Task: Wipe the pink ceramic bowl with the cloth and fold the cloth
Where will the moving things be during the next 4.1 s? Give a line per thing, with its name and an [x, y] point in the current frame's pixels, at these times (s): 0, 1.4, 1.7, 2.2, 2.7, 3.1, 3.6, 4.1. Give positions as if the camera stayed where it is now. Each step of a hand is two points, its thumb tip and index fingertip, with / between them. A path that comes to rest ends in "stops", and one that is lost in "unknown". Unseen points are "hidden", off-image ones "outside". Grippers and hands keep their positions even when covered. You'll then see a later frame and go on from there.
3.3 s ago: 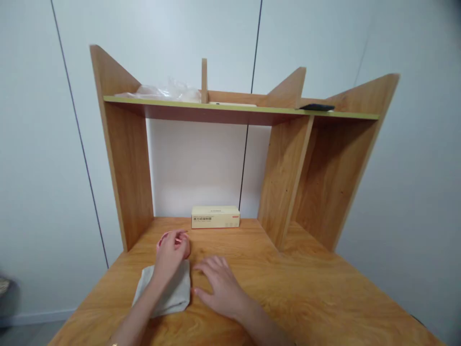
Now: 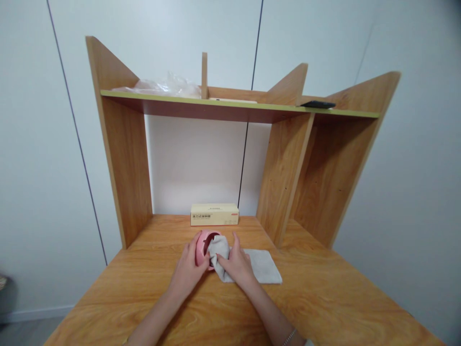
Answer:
pink ceramic bowl: [207, 250] [214, 252] [215, 252] [216, 253] [219, 257] [218, 249] [212, 251] [214, 253]
light grey cloth: [249, 263] [257, 262] [257, 263] [256, 258] [258, 258] [255, 259] [251, 261] [255, 259]
left hand: [207, 256]/[200, 233] [218, 267]/[214, 236] [217, 270]/[215, 239] [221, 269]/[216, 239] [223, 273]/[223, 242] [221, 266]/[205, 233] [214, 267]/[212, 238] [216, 270]/[215, 239]
right hand: [219, 255]/[231, 236] [228, 247]/[234, 226] [229, 249]/[235, 229] [228, 249]/[237, 231] [234, 251]/[236, 226] [234, 248]/[238, 227] [226, 247]/[236, 227] [229, 247]/[234, 226]

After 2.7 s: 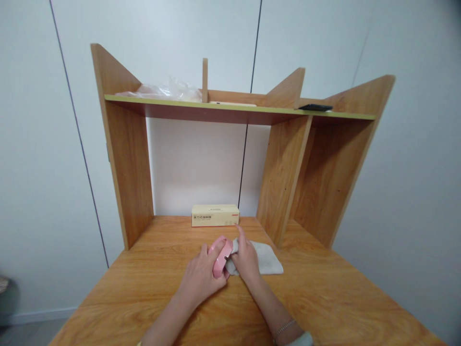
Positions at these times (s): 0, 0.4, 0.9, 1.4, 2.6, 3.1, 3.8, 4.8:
left hand: [225, 272]/[224, 242] [223, 266]/[207, 233] [216, 267]/[214, 238] [218, 270]/[216, 239] [217, 269]/[214, 237] [222, 270]/[221, 238] [217, 267]/[207, 234] [218, 265]/[208, 234]

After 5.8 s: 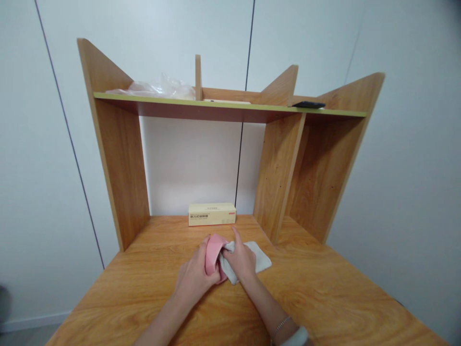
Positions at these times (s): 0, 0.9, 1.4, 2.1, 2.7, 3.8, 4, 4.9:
pink ceramic bowl: [215, 255] [214, 251] [211, 253] [214, 253] [214, 245] [212, 256] stops
left hand: [215, 271]/[208, 239] [216, 264]/[203, 239] [213, 265]/[200, 241] [214, 268]/[205, 239] [215, 261]/[196, 232] [214, 268]/[207, 240] stops

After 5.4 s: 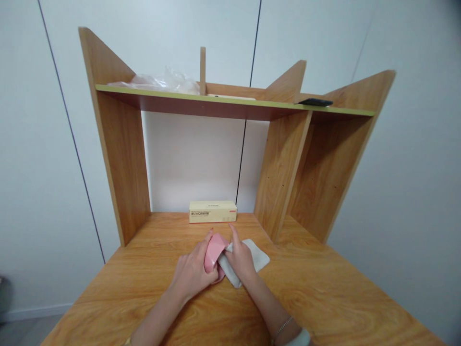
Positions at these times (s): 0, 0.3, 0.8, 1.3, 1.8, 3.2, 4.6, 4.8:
pink ceramic bowl: [215, 254] [214, 243] [210, 250] [206, 250] [215, 253] stops
light grey cloth: [244, 260] [242, 260] [238, 258] [234, 258] [243, 258] [242, 263] stops
left hand: [214, 267]/[211, 234] [215, 255]/[199, 230] [211, 257]/[203, 239] [206, 254]/[199, 240] [215, 262]/[206, 237] stops

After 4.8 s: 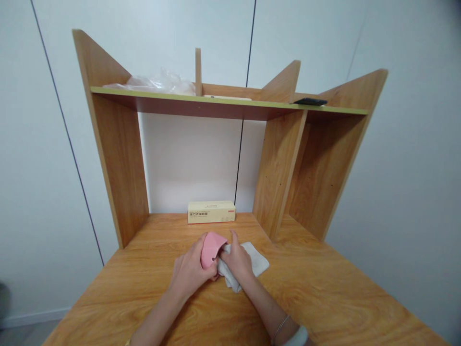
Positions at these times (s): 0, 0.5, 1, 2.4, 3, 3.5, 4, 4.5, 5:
pink ceramic bowl: [212, 252] [213, 254] [210, 243] [217, 239] [213, 249] [213, 253] [212, 257] [212, 245] [207, 249]
right hand: [223, 250]/[233, 230] [227, 250]/[228, 224] [222, 246]/[231, 228] [226, 246]/[225, 235] [225, 251]/[232, 230] [226, 247]/[233, 224] [228, 253]/[228, 225] [224, 248]/[231, 227] [223, 245]/[234, 228]

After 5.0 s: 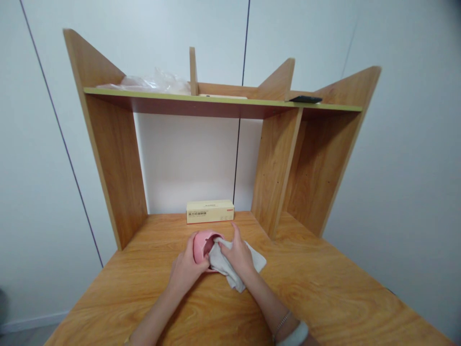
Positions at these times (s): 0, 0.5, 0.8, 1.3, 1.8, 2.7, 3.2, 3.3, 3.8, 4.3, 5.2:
pink ceramic bowl: [206, 249] [204, 248] [206, 254] [201, 241] [197, 232] [220, 244] [243, 228] [249, 232] [249, 239] stops
light grey cloth: [233, 263] [240, 255] [244, 260] [231, 277] [218, 283] [218, 283] [218, 283] [218, 283] [218, 283] [218, 283] [195, 275]
left hand: [204, 257]/[197, 236] [200, 248]/[191, 238] [201, 257]/[196, 238] [191, 243]/[189, 225] [188, 243]/[180, 216] [212, 275]/[196, 221] [211, 253]/[207, 228] [208, 248]/[210, 236] [204, 245]/[207, 247] [205, 251]/[207, 249] [170, 243]/[174, 234]
right hand: [222, 244]/[232, 227] [239, 234]/[241, 231] [246, 235]/[246, 235] [235, 246]/[235, 261] [237, 235]/[226, 229] [240, 267]/[232, 228] [253, 229]/[252, 232] [258, 227]/[257, 233] [257, 231]/[256, 239] [257, 234]/[255, 247] [231, 275]/[236, 278]

